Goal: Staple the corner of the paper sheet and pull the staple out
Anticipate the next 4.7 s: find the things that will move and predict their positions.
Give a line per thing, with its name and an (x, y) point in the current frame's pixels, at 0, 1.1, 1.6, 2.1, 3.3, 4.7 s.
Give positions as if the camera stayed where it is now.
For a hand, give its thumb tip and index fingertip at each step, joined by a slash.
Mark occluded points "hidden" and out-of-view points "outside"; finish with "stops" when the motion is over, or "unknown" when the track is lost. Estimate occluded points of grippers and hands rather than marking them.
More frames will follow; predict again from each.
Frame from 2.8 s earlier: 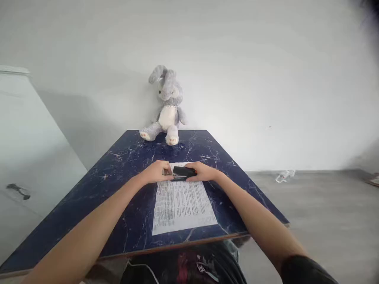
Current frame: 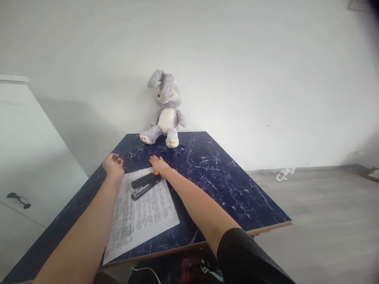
black stapler with orange button: (146, 185) (146, 185) (197, 159) (207, 157) (209, 166) (208, 165)
printed paper sheet: (141, 213) (186, 200) stops
strip of metal staples: (117, 159) hidden (166, 169) stops
left hand: (115, 153)/(114, 156) (171, 171)/(172, 167) (170, 170)/(170, 168) (170, 167)/(170, 164) stops
right hand: (153, 167)/(145, 162) (186, 164)/(183, 166) (198, 160)/(199, 157) (207, 149)/(203, 153) (205, 167)/(199, 165) (204, 165)/(199, 165)

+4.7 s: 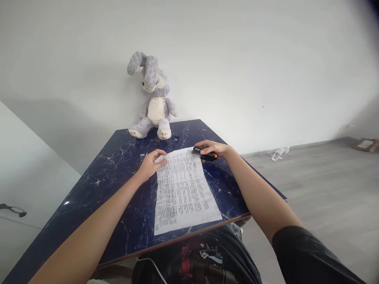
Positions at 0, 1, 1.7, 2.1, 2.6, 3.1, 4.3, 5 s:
black stapler with orange button: (205, 153) (205, 152) (194, 154) (173, 167) (173, 167) (178, 171) stops
printed paper sheet: (184, 189) (184, 190) (180, 196) (183, 199) stops
left hand: (167, 160)/(166, 156) (167, 160)/(165, 155) (167, 165)/(168, 163) (142, 158)/(146, 153) (142, 158)/(144, 158) (142, 158)/(144, 157) (140, 161)/(143, 157) (139, 161)/(140, 157)
right hand: (201, 154)/(195, 154) (197, 153)/(193, 151) (184, 153)/(186, 155) (166, 170)/(176, 170) (169, 171)/(174, 169) (170, 174)/(177, 170) (173, 174)/(179, 171) (173, 174)/(178, 171)

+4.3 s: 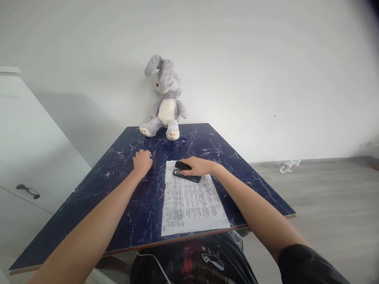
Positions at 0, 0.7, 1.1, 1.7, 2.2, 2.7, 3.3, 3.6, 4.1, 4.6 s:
black stapler with orange button: (185, 171) (186, 172) (187, 171) (186, 172) (180, 158) (185, 165) (186, 171) stops
strip of metal staples: hidden hidden hidden hidden (167, 153) (153, 150) (174, 160) (173, 154) hidden hidden
left hand: (148, 158)/(151, 155) (147, 158)/(149, 154) (168, 157)/(172, 155) (169, 148)/(175, 156) (166, 147)/(172, 154) (158, 145)/(159, 146) (181, 162)/(179, 164) (171, 151)/(174, 155) (150, 158)/(152, 158) (160, 153)/(162, 154)
right hand: (181, 173)/(186, 171) (180, 174)/(185, 172) (198, 175)/(187, 168) (185, 178)/(183, 172) (189, 159)/(174, 157) (186, 169)/(187, 166) (180, 163)/(173, 157) (181, 159)/(178, 154) (206, 150)/(208, 144) (208, 147)/(208, 146)

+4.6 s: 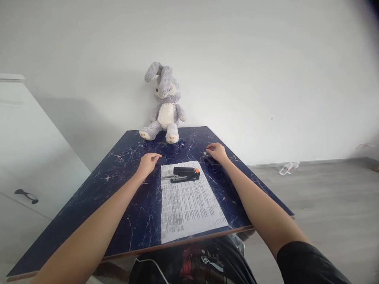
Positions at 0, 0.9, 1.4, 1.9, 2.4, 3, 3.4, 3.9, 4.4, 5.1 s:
black stapler with orange button: (185, 174) (186, 166) (187, 165) (187, 165) (187, 165) (187, 165) (182, 168) (186, 170) (219, 164) (219, 164)
printed paper sheet: (190, 202) (190, 202) (190, 202) (190, 202) (190, 202) (190, 202) (190, 202) (190, 202) (219, 189) (179, 202)
left hand: (159, 157)/(162, 158) (170, 159)/(168, 155) (176, 168)/(176, 165) (176, 169)/(177, 166) (177, 170)/(177, 166) (171, 171)/(174, 168) (176, 169)/(179, 163) (170, 162)/(170, 163) (169, 166)/(171, 167) (134, 151)/(139, 148)
right hand: (207, 150)/(207, 149) (186, 170)/(187, 167) (188, 169)/(189, 166) (188, 169)/(189, 166) (188, 169)/(189, 166) (188, 169)/(188, 166) (182, 173)/(180, 168) (187, 175)/(187, 171) (219, 152)/(215, 154) (174, 159)/(168, 154)

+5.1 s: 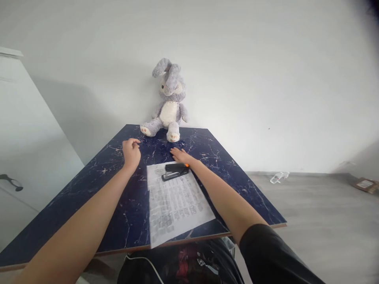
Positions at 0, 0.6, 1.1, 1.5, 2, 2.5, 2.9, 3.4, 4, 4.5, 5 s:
black stapler with orange button: (175, 171) (175, 171) (175, 171) (197, 160) (215, 170) (214, 171) (214, 168) stops
printed paper sheet: (176, 202) (156, 201) (182, 193) (184, 191) (181, 184) (181, 183) (182, 183) stops
left hand: (134, 146)/(140, 143) (137, 146)/(142, 145) (173, 167)/(173, 164) (173, 166)/(175, 160) (170, 157)/(170, 153) (172, 156)/(171, 151) (171, 154)/(168, 149) (172, 157)/(174, 155) (170, 156)/(174, 152) stops
right hand: (173, 158)/(168, 153) (163, 159)/(160, 152) (187, 148)/(185, 152) (194, 164)/(197, 162) (216, 175)/(212, 173) (215, 180)/(205, 174) (214, 177)/(205, 170) (214, 175)/(204, 168) (217, 176)/(208, 168) stops

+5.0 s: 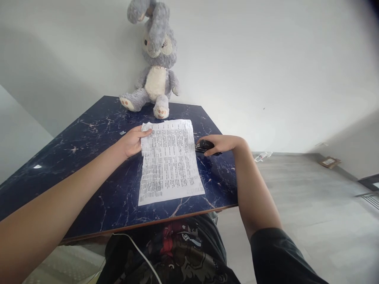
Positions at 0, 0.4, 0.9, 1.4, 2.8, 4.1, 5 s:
black stapler with orange button: (205, 147) (201, 148) (198, 147) (195, 148) (188, 147) (173, 151) (185, 147)
printed paper sheet: (171, 163) (171, 163) (171, 163) (171, 164) (165, 162) (169, 171) (181, 164)
left hand: (154, 132)/(157, 128) (154, 132)/(158, 128) (154, 132)/(159, 127) (155, 133)/(159, 128) (153, 132)/(155, 128) (128, 129)/(131, 124) (127, 134)/(131, 131)
right hand: (205, 156)/(198, 149) (199, 158)/(192, 150) (197, 160)/(193, 149) (195, 161)/(191, 152) (188, 158)/(187, 151) (175, 157)/(180, 153) (188, 152)/(185, 148)

